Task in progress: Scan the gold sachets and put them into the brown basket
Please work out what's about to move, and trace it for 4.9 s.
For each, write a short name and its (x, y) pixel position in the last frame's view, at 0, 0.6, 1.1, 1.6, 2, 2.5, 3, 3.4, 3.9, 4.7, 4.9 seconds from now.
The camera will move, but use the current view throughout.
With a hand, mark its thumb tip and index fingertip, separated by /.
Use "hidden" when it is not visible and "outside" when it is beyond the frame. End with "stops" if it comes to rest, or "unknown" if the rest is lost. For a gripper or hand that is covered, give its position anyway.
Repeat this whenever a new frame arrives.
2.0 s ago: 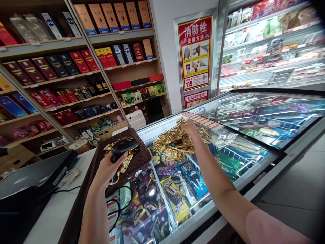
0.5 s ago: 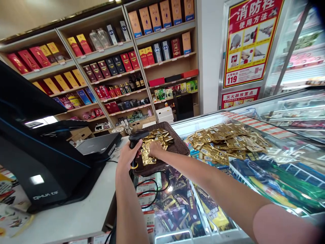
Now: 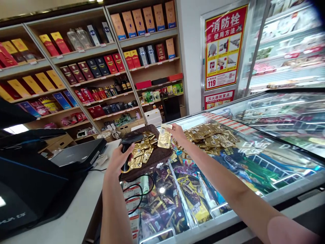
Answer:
black handheld barcode scanner: (129, 142) (156, 143) (156, 142) (144, 142) (121, 148) (123, 147) (141, 142) (151, 142) (151, 141) (139, 143) (125, 146)
gold sachet: (165, 137) (182, 140) (184, 139) hidden hidden hidden hidden hidden hidden hidden hidden
gold sachet: hidden hidden hidden hidden hidden (142, 148) (168, 136) (172, 132) (174, 133) hidden hidden
left hand: (136, 145)/(133, 150) (161, 148)/(157, 150) (161, 148)/(157, 151) (150, 146)/(145, 150) (130, 148)/(126, 156) (130, 148)/(127, 155) (148, 144)/(143, 150) (157, 145)/(151, 151) (157, 145)/(152, 150) (146, 146)/(141, 152) (133, 146)/(130, 153)
right hand: (165, 129)/(166, 129) (179, 129)/(180, 131) (181, 129)/(182, 131) unknown

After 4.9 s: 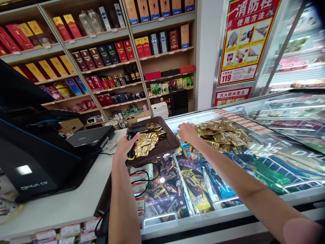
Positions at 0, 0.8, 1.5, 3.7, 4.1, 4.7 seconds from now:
black handheld barcode scanner: (134, 132) (133, 131) (159, 131) (127, 133) (131, 133) (144, 129)
gold sachet: hidden hidden hidden hidden (147, 144) (185, 129)
left hand: (142, 133)/(138, 140) (141, 132)/(138, 139) (164, 135)/(159, 139) (134, 134)/(132, 140) (139, 133)/(136, 140) (152, 131)/(148, 137)

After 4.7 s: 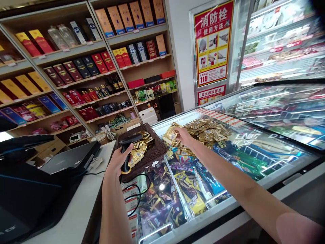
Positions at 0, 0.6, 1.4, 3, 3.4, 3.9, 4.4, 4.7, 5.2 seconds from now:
black handheld barcode scanner: (128, 142) (141, 141) (142, 140) (116, 147) (122, 144) (126, 142) (131, 140) (134, 141) (143, 142)
gold sachet: (171, 134) (168, 132) (190, 124) hidden hidden hidden hidden hidden hidden
gold sachet: hidden hidden hidden hidden (153, 141) (168, 129) (172, 129) (175, 129) (167, 129)
left hand: (136, 144)/(133, 150) (147, 143)/(143, 149) (148, 145)/(143, 150) (125, 147)/(121, 154) (129, 146)/(127, 151) (133, 145)/(130, 150) (138, 145)/(133, 151) (142, 145)/(137, 151) (149, 146)/(145, 151)
right hand: (173, 129)/(174, 129) (170, 135)/(170, 133) (192, 125)/(192, 123) unknown

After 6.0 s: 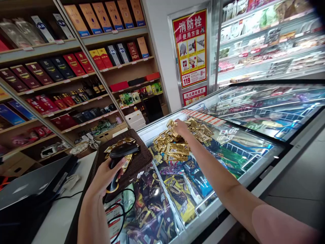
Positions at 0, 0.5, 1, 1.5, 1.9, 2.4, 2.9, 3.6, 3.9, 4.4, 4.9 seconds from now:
black handheld barcode scanner: (121, 152) (106, 159) (94, 164) (103, 159) (108, 156) (115, 154) (127, 155) (126, 156) (110, 159) (84, 168) (92, 162)
gold sachet: hidden hidden (129, 153) (146, 144) (150, 137) (155, 133) (158, 137) (172, 137) hidden hidden hidden
gold sachet: hidden hidden hidden hidden hidden hidden hidden hidden hidden (127, 164) (137, 148)
left hand: (128, 159)/(123, 165) (115, 160)/(112, 168) (101, 165)/(101, 170) (112, 160)/(108, 169) (118, 158)/(114, 167) (124, 158)/(119, 165) (133, 162)/(129, 165) (132, 161)/(129, 165) (118, 162)/(114, 168) (94, 168)/(94, 174) (102, 162)/(103, 167)
right hand: (175, 129)/(174, 124) (168, 133)/(166, 130) (135, 150)/(134, 152) (148, 144)/(151, 139) (154, 136)/(155, 135) (156, 133)/(157, 132) (158, 132)/(158, 133) (172, 129)/(168, 129) (172, 134)/(169, 133) (134, 156)/(133, 154) (145, 148)/(136, 147)

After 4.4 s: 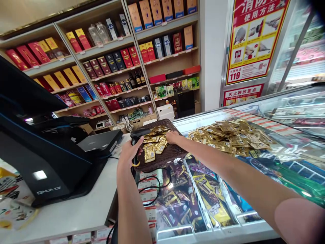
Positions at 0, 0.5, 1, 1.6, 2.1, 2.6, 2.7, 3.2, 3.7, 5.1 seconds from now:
black handheld barcode scanner: (137, 136) (144, 132) (171, 130) (172, 130) (169, 130) (154, 133) (151, 134) (142, 136) (149, 130) (178, 131)
gold sachet: (161, 145) (176, 132) (193, 128) (194, 127) hidden hidden hidden hidden hidden hidden
gold sachet: hidden hidden hidden hidden hidden hidden hidden (162, 144) (183, 132) (196, 127)
left hand: (145, 137)/(141, 143) (153, 134)/(150, 139) (179, 135)/(172, 141) (181, 135)/(172, 141) (178, 134)/(169, 141) (163, 135)/(157, 141) (160, 136)/(154, 143) (150, 137)/(145, 144) (158, 133)/(152, 140) (186, 136)/(178, 140)
right hand: (168, 140)/(167, 138) (184, 134)/(175, 131) (204, 132)/(196, 130) (202, 129)/(195, 128) (223, 125)/(218, 127) (189, 133)/(185, 133) (170, 140)/(171, 139) (163, 148)/(165, 140) (186, 134)/(187, 128) (199, 129)/(199, 125)

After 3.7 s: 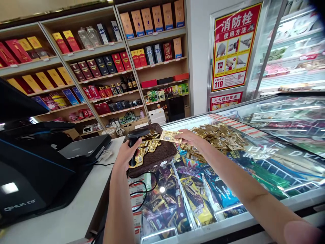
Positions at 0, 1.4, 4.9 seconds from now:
black handheld barcode scanner: (136, 136) (164, 137) (124, 142)
gold sachet: (170, 137) (181, 133) hidden
left hand: (144, 139)/(139, 145) (170, 141)/(164, 145) (132, 143)/(127, 150)
right hand: (173, 139)/(174, 133) (184, 134)/(184, 130) (147, 149)/(150, 145)

